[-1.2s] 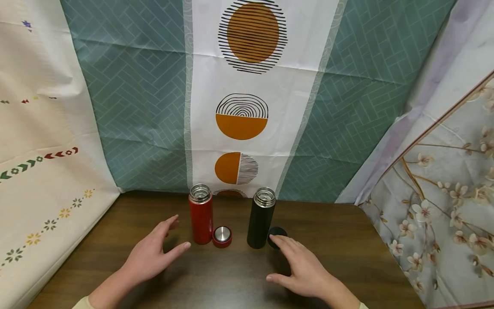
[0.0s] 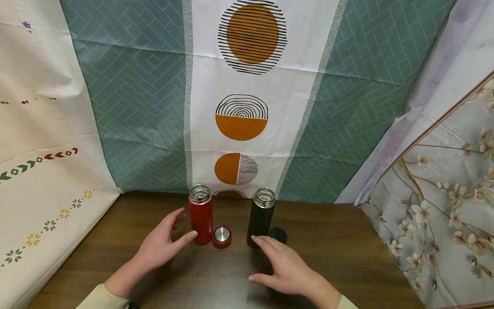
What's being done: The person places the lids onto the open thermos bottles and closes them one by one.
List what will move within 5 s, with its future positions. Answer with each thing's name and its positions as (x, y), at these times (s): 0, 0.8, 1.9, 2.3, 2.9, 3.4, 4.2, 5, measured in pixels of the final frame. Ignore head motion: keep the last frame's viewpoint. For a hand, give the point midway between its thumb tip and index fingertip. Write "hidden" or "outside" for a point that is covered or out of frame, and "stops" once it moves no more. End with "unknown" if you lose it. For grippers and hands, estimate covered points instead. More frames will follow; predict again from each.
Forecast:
left hand: (187, 220) (191, 215) (197, 214) (199, 217) (200, 219) (201, 221) stops
right hand: (248, 257) (234, 252) (220, 246) (218, 244) (217, 242) stops

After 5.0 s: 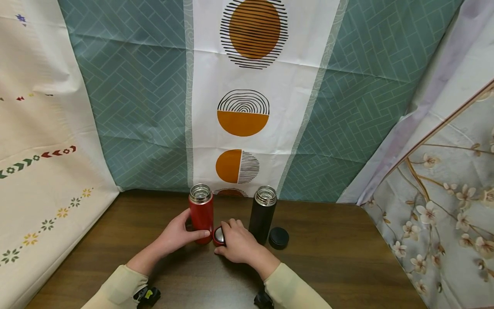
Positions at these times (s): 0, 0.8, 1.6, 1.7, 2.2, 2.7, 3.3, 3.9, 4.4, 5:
red thermos bottle: (202, 218) (202, 218) (202, 220) (203, 221) (204, 223) (209, 227) (216, 236) (222, 246) (226, 253) (229, 256)
red thermos lid with silver top: (221, 237) (220, 237) (220, 238) (220, 239) (222, 242) (228, 246) (237, 251) (246, 248) (253, 243) (260, 238)
left hand: (204, 222) (204, 222) (204, 225) (204, 225) (206, 227) (211, 232) (218, 241) (224, 250) (228, 257) (231, 260)
right hand: (216, 238) (216, 240) (215, 243) (215, 244) (216, 247) (221, 251) (229, 254) (238, 252) (244, 248) (251, 242)

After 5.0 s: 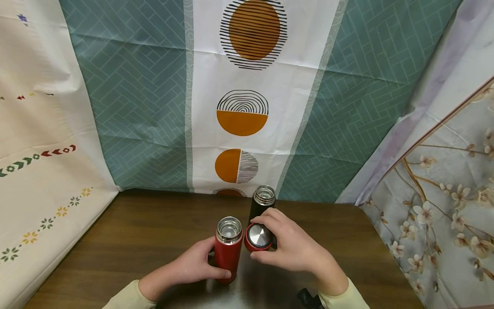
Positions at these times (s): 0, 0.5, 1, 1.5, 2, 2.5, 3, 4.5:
red thermos lid with silver top: (259, 237) (260, 233) (262, 230) (260, 227) (251, 225) (245, 224) (241, 224) (238, 225)
right hand: (249, 241) (251, 235) (251, 234) (249, 232) (240, 230) (234, 228) (231, 228) (228, 228)

